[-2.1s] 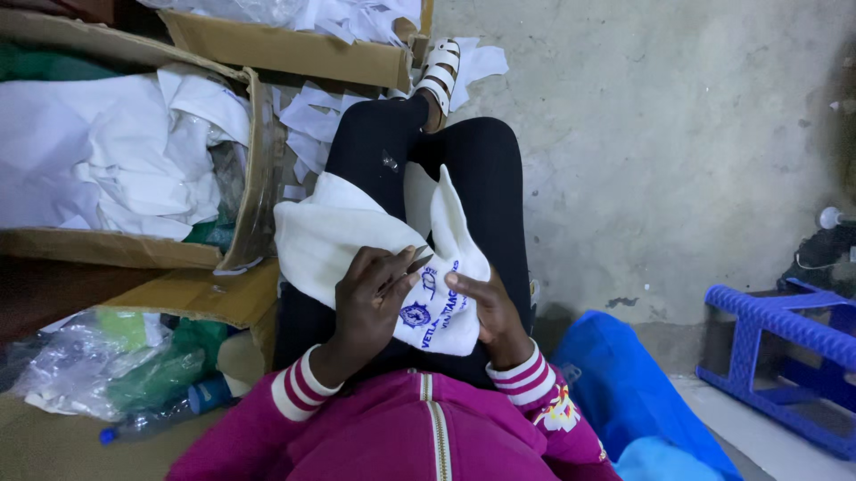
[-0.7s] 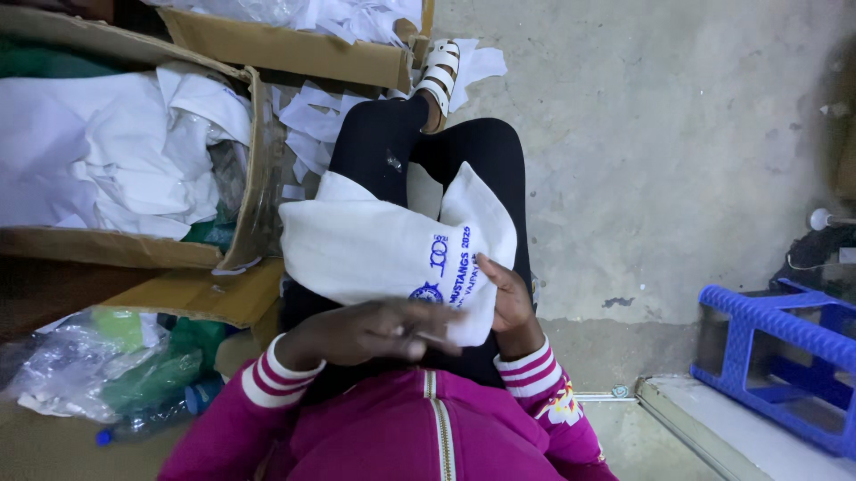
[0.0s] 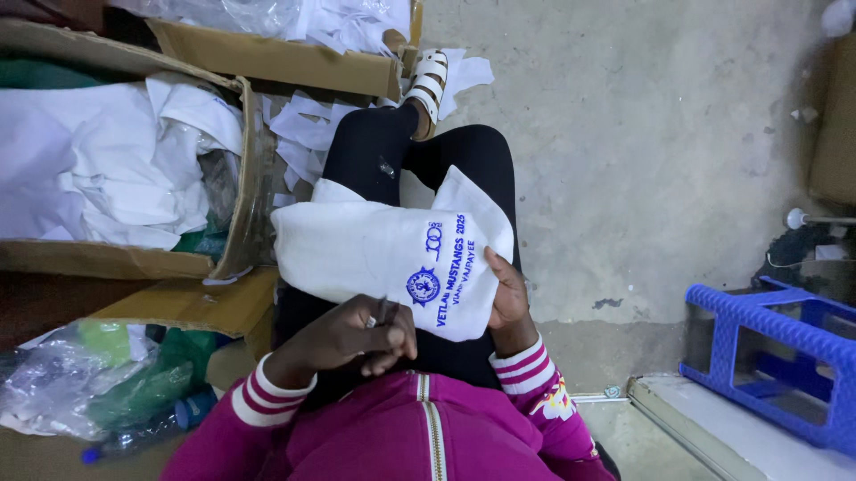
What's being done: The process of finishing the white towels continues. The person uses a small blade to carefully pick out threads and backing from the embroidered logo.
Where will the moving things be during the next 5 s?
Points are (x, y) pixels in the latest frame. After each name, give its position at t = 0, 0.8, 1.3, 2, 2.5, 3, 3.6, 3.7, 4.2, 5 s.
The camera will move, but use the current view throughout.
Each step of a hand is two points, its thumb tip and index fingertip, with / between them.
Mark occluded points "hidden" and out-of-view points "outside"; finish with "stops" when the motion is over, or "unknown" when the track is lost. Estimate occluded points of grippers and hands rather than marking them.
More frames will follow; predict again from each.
white towel with blue embroidery: (391, 257) (389, 250) (389, 245) (387, 244) (392, 238) (381, 239) (386, 242) stops
small metal thread snips: (381, 315) hidden hidden (376, 257) (355, 276) (389, 286) (404, 286) (405, 287) (402, 280) (371, 260)
left hand: (407, 341)/(411, 358) (468, 355)/(490, 339) (398, 256)/(404, 218) (394, 278)/(404, 251) (381, 299)/(403, 285) (407, 307)/(402, 264) (413, 307)/(409, 281) (415, 306)/(410, 281) (404, 297)/(406, 274) (393, 286)/(407, 270)
right hand: (488, 249)/(448, 246) (516, 242)/(458, 238) (411, 309)/(413, 268) (441, 290)/(426, 258) (439, 291)/(421, 256) (436, 286)/(421, 270) (447, 290)/(433, 249) stops

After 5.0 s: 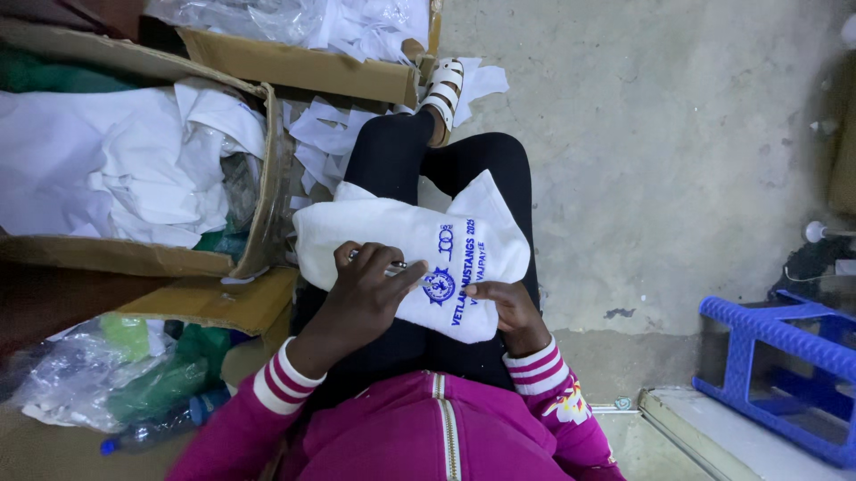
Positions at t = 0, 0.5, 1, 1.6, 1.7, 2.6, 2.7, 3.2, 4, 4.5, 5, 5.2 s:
white towel with blue embroidery: (412, 251) (414, 253) (406, 257) (459, 253) (471, 250) (409, 246) (402, 245) (356, 246) (567, 269) stops
white towel with blue embroidery: (163, 171) (163, 171) (163, 171) (163, 171) (163, 171) (152, 162) (145, 161) (29, 151) (377, 214) (399, 207) (394, 208) (401, 201)
small metal thread snips: (391, 265) (419, 278) (445, 373) hidden hidden hidden hidden (4, 214) (382, 242) (355, 193) (327, 142) (363, 156)
scrap of clear plastic backing film: hidden hidden hidden hidden hidden hidden hidden hidden (427, 185) (462, 223) (371, 178) hidden
left hand: (412, 291)/(426, 275) (417, 288)/(425, 286) (472, 414)/(494, 396) (344, 243)/(339, 255) (389, 284)/(385, 258) (174, 214)/(181, 224) (156, 199)/(158, 212) (60, 212)/(66, 210) (415, 237)/(413, 180) (471, 234)/(459, 233) (363, 142)/(374, 153) (410, 153)/(403, 161)
right hand: (467, 297)/(456, 261) (465, 297)/(455, 262) (468, 291)/(452, 255) (565, 258)/(559, 234) (617, 252)/(600, 224) (495, 233)/(500, 213) (491, 227)/(495, 211) (415, 234)/(403, 227) (441, 272)/(445, 264) (458, 274)/(456, 244) (472, 271)/(470, 228) (473, 261)/(471, 215)

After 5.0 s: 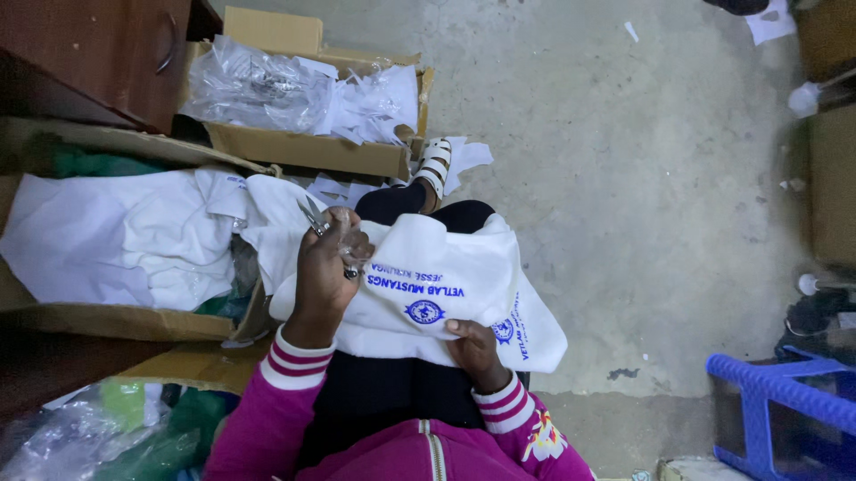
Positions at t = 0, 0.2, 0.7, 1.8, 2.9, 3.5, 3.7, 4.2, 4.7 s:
white towel with blue embroidery: (381, 274) (383, 267) (372, 266) (371, 254) (384, 265) (392, 273) (380, 273) (369, 284) (370, 286)
small metal thread snips: (318, 220) (349, 230) (323, 233) (305, 133) (402, 264) (388, 260) (367, 257) (438, 378) (423, 357)
scrap of clear plastic backing film: (356, 249) hidden hidden (310, 113) hidden hidden hidden hidden hidden
left hand: (349, 219)/(359, 228) (389, 227)/(384, 233) (321, 235)/(313, 241) (313, 145)/(319, 132) (430, 268)/(427, 270) (411, 253)/(408, 261) (386, 258)/(386, 254) (416, 387)/(432, 380) (419, 378)/(427, 339)
right hand: (456, 331)/(452, 291) (454, 322)/(452, 279) (457, 297)/(436, 283) (475, 303)/(450, 294) (463, 305)/(439, 298) (457, 343)/(443, 333) (448, 340)/(447, 299) (471, 388)/(467, 358) (452, 357)/(450, 309)

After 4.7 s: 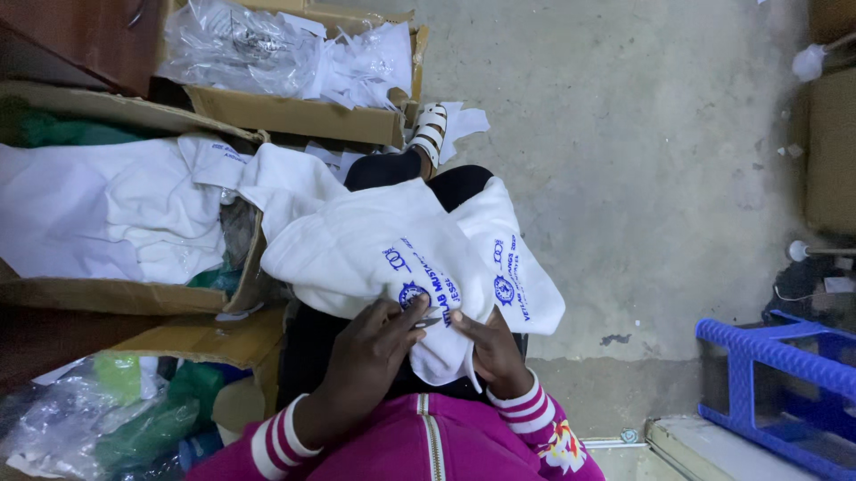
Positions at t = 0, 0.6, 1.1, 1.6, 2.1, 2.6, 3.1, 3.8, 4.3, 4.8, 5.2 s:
small metal thread snips: (423, 322) (421, 319) (424, 321) (425, 320) (425, 316) (422, 320) (419, 310) (397, 330) (416, 317) stops
left hand: (420, 343)/(428, 303) (421, 336)/(422, 306) (422, 340)/(426, 307) (417, 336)/(426, 303) (424, 335)/(430, 303) (420, 335)/(426, 308) (413, 326)/(420, 305) (399, 346)/(407, 322) (419, 336)/(415, 300) stops
right hand: (453, 321)/(450, 273) (447, 331)/(445, 287) (447, 331)/(446, 288) (450, 329)/(451, 285) (447, 328)/(446, 286) (445, 327)/(440, 282) (441, 333)/(442, 286) (420, 320)/(409, 296) (444, 321)/(423, 308) (447, 327)/(429, 310) (444, 330)/(424, 314)

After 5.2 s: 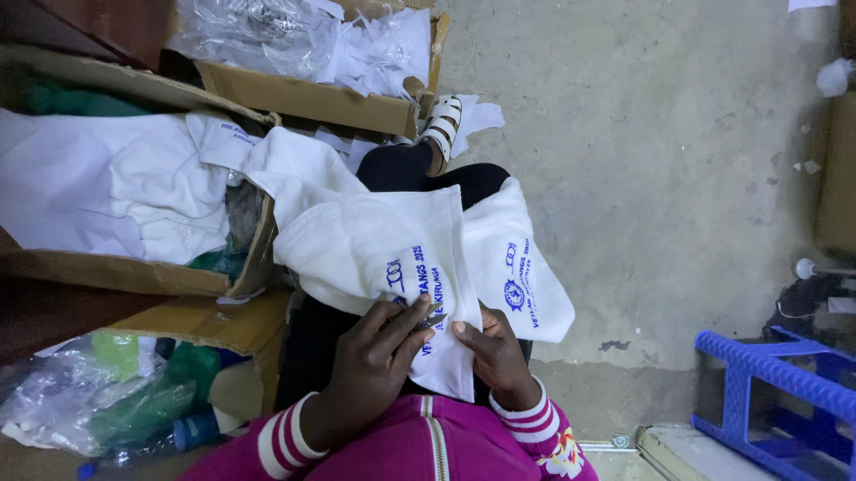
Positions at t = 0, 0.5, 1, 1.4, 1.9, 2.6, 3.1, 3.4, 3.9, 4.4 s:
left hand: (430, 338)/(429, 304) (425, 337)/(426, 308) (421, 335)/(429, 311) (424, 336)/(424, 307) (421, 335)/(422, 306) (417, 333)/(428, 310) (423, 335)/(427, 312) (418, 330)/(418, 301) (427, 340)/(434, 314) (418, 325)/(420, 295)
right hand: (455, 332)/(435, 314) (455, 334)/(436, 316) (452, 335)/(435, 319) (454, 336)/(434, 312) (456, 336)/(435, 310) (456, 341)/(437, 325) (455, 344)/(441, 309) (451, 351)/(434, 317) (452, 349)/(450, 329) (455, 333)/(438, 293)

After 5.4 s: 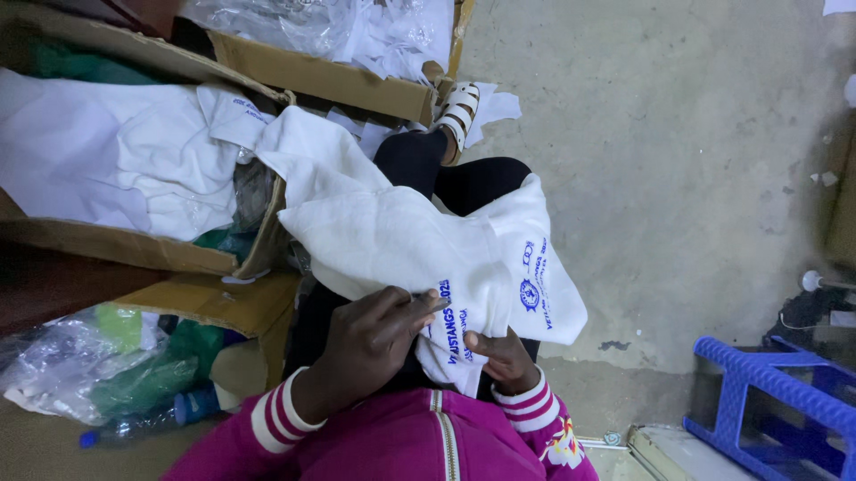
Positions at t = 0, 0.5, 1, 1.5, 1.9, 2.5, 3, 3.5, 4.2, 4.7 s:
small metal thread snips: (431, 307) (413, 286) (396, 266) (427, 292) (426, 293) (437, 291) (442, 301) (437, 293) (448, 249) (450, 328)
left hand: (431, 320)/(444, 300) (440, 343)/(417, 266) (411, 270)/(417, 264) (429, 306)/(435, 286) (428, 306)/(432, 294) (440, 307)/(446, 287) (436, 318)/(445, 291) (434, 311)/(440, 285) (461, 277)/(459, 235) (465, 351)/(475, 365)
right hand: (466, 345)/(448, 298) (467, 348)/(463, 296) (482, 318)/(461, 277) (496, 320)/(470, 281) (497, 316)/(466, 281) (487, 316)/(470, 271) (483, 332)/(479, 277) (485, 327)/(485, 275) (509, 306)/(467, 272) (479, 307)/(461, 277)

